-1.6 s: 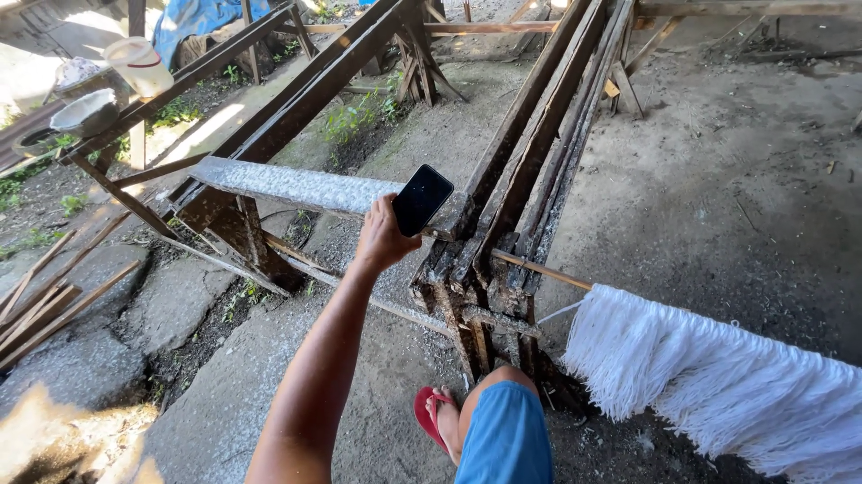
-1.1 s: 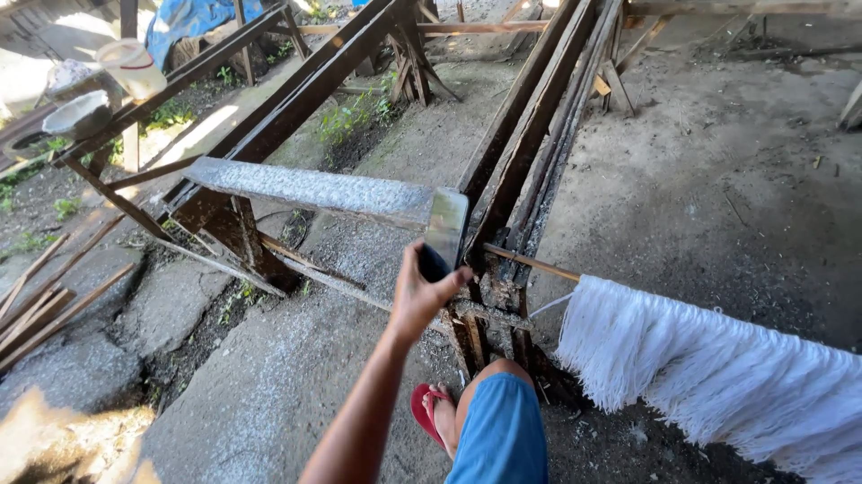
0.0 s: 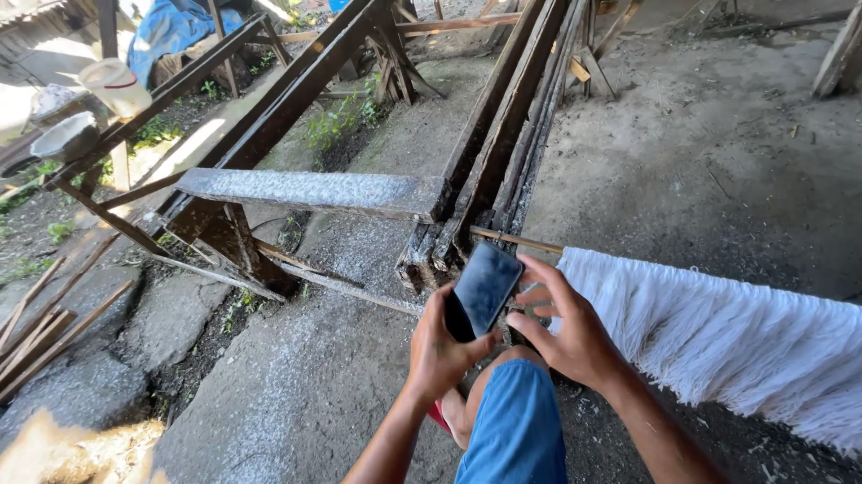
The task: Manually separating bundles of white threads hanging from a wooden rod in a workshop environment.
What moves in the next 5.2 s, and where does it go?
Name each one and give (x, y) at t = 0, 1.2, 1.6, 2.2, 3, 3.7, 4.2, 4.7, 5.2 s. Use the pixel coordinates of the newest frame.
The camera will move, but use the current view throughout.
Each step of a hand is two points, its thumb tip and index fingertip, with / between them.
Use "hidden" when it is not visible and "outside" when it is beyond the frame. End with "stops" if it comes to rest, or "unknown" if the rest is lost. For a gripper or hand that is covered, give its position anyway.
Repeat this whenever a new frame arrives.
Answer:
black smartphone: (482, 290) (385, 185) (385, 185) (380, 192) stops
wide bunch of white threads: hidden hidden hidden hidden (535, 294) (554, 300) (558, 293) (547, 288) (547, 288)
small bundle of white threads: hidden hidden hidden hidden hidden (631, 315) (628, 301) (609, 351) (602, 354)
left hand: (498, 334)/(459, 286) (404, 208)/(364, 193) (401, 195)/(365, 190) (538, 256)/(538, 222) (578, 268)/(570, 245) (579, 271)/(572, 243) (579, 274)/(573, 245) (581, 288)/(574, 264) (604, 394)/(601, 392)

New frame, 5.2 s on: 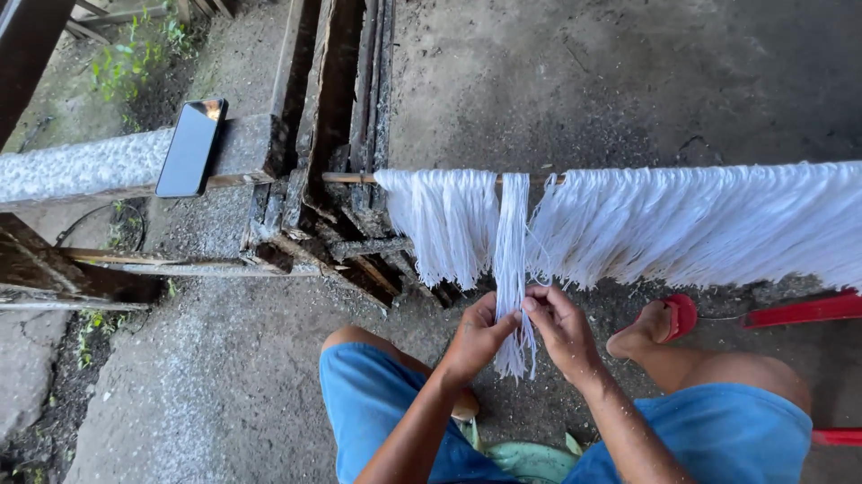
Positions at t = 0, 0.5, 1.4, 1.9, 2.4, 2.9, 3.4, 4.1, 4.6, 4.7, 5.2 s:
left hand: (522, 314)/(519, 312) (533, 303)/(532, 309) (537, 341)/(545, 336) (500, 320)/(507, 322) (496, 320)/(496, 325) (501, 324)/(506, 304) (494, 320)/(500, 316) (499, 327)/(490, 352) (513, 322)/(523, 304) (511, 321)/(512, 323) (510, 320)/(517, 314)
right hand: (526, 298)/(519, 293) (524, 321)/(531, 324) (516, 318)/(515, 323) (523, 320)/(518, 325) (533, 317)/(536, 325) (502, 310)/(497, 312) (515, 313)/(511, 318) (535, 290)/(543, 291) (516, 315)/(509, 311) stops

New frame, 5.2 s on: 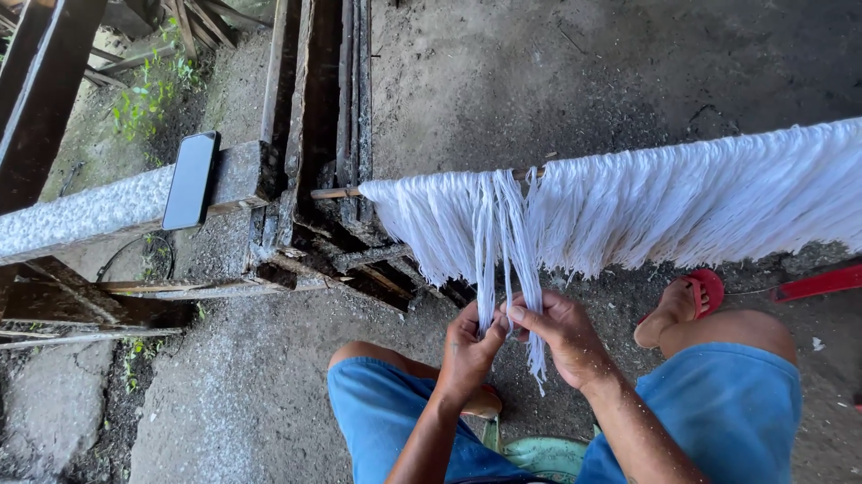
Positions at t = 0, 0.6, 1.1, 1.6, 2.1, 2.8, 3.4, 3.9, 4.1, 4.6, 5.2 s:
small bundle of white threads: (506, 274) (507, 269) (515, 269) (517, 259) (508, 268) (515, 270) (519, 270) hidden hidden hidden hidden
small bundle of white threads: hidden hidden hidden hidden hidden hidden hidden hidden (507, 211) (518, 206) (501, 264)
left hand: (506, 317)/(514, 310) (502, 296)/(506, 288) (490, 293)/(497, 290) (460, 323)/(468, 333) (484, 311)/(488, 315) (478, 318)/(476, 327) (497, 336)/(503, 355) (562, 239)/(556, 207) (513, 205)/(504, 189) (545, 191)/(527, 209) (502, 276)/(492, 256)
right hand: (513, 311)/(507, 311) (519, 308)/(520, 303) (552, 295)/(555, 290) (578, 265)/(565, 269) (508, 308)/(507, 314) (501, 310)/(500, 312) (506, 320)/(497, 329) (503, 410)/(502, 400) (519, 373)/(519, 368) (517, 379)/(518, 376) (554, 302)/(548, 301)

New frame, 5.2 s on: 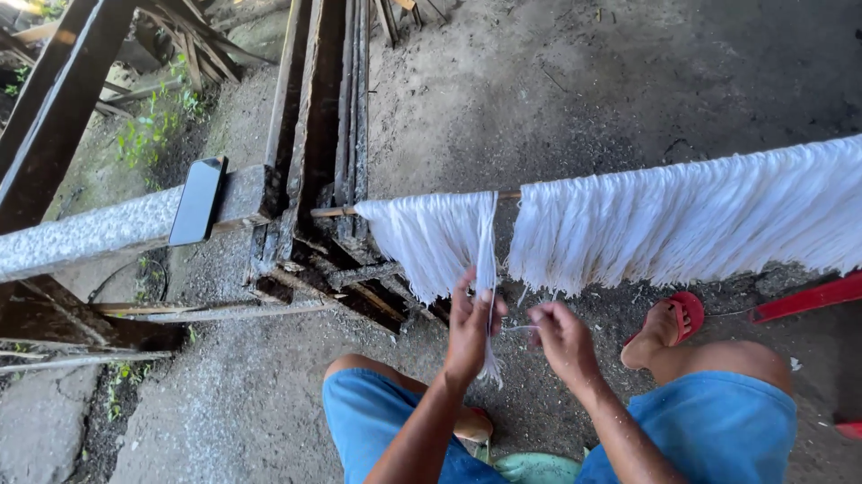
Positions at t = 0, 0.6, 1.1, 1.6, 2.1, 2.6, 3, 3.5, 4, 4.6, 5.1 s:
small bundle of white threads: (486, 280) (499, 284) (490, 279) (514, 283) (503, 284) (507, 284) (526, 266) (507, 285) (496, 282) hidden hidden
left hand: (488, 290)/(479, 272) (485, 327)/(486, 331) (477, 337)/(477, 342) (460, 323)/(463, 327) (481, 334)/(488, 340) (490, 333)/(489, 341) (478, 343)/(478, 354) (488, 348)/(489, 352) (484, 369)/(485, 370) (527, 212)/(515, 219) (498, 208)/(506, 204)
right hand: (537, 315)/(532, 315) (514, 315)/(517, 312) (545, 291)/(530, 297) (520, 313)/(520, 317) (495, 322)/(495, 328) (500, 318)/(497, 319) (540, 289)/(540, 289) (499, 331)/(498, 333) (490, 333)/(480, 345) (468, 408)/(463, 370) (513, 351)/(504, 341)

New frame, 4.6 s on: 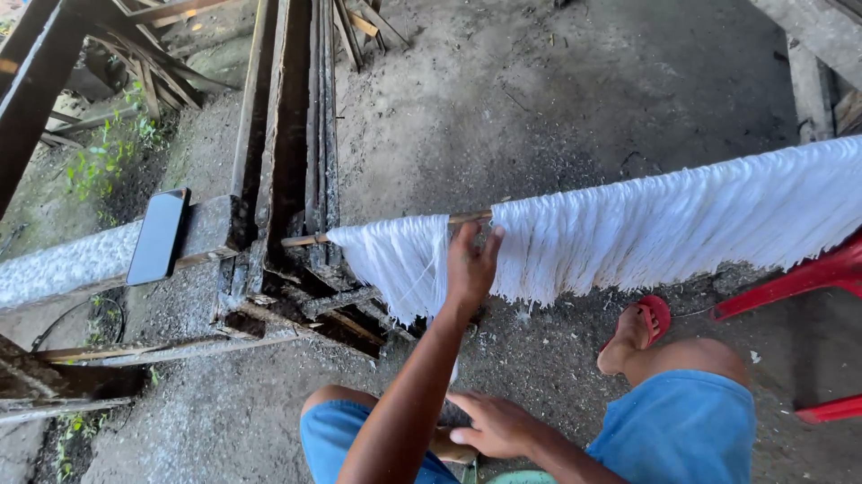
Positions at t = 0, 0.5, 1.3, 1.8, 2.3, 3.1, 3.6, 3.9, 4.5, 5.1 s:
small bundle of white threads: hidden (461, 240) (476, 294) (465, 303) (470, 305) (478, 307) (491, 287) (493, 304) (489, 303) (515, 287)
left hand: (499, 229)/(488, 237) (471, 228)/(479, 223) (485, 318)/(495, 319) (471, 324)/(471, 329) (491, 354)/(488, 353) (486, 345)/(480, 352) (462, 353)/(479, 355) (464, 346)/(483, 349) (473, 349)/(478, 362) (463, 373)/(476, 377)
right hand: (455, 431)/(448, 391) (496, 368)/(486, 358) (533, 392)/(519, 359) (505, 306)/(502, 309) (482, 327)/(481, 327) (469, 331)/(469, 334) (500, 326)/(490, 316) (490, 330)/(490, 333) (473, 332)/(472, 328) (520, 314)/(512, 309)

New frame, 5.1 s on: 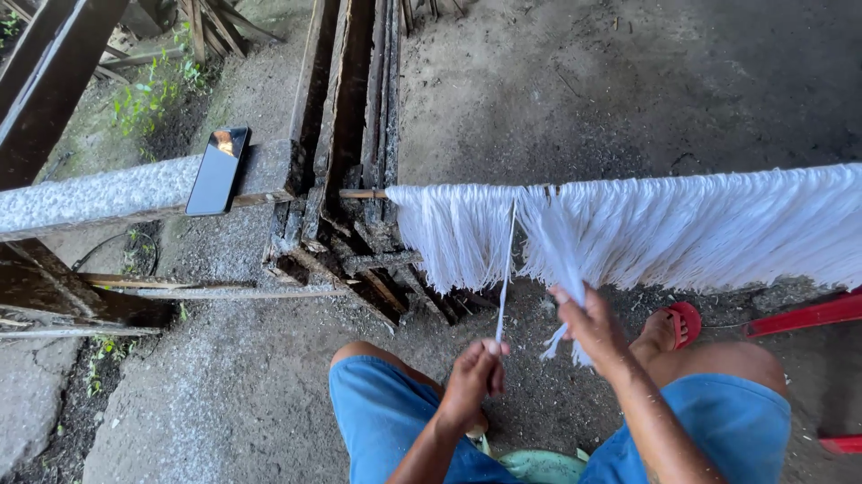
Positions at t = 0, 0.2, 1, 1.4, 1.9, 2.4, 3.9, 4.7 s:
small bundle of white threads: (560, 269) (502, 263) hidden hidden hidden hidden hidden hidden
small bundle of white threads: hidden hidden hidden (527, 219) (513, 267) (525, 280) stops
left hand: (496, 346)/(508, 352) (505, 373)/(515, 373) (561, 213)/(548, 199) (553, 213)/(529, 227) (523, 279)/(532, 283) (528, 318)/(527, 322) (515, 336)/(516, 331) (500, 324)/(501, 329)
right hand: (561, 297)/(551, 291) (483, 297)/(477, 299) (544, 411)/(538, 403) (540, 393)/(537, 382) (567, 324)/(564, 325) (532, 303)/(531, 309) (533, 314)/(515, 310) (534, 312)/(537, 313)

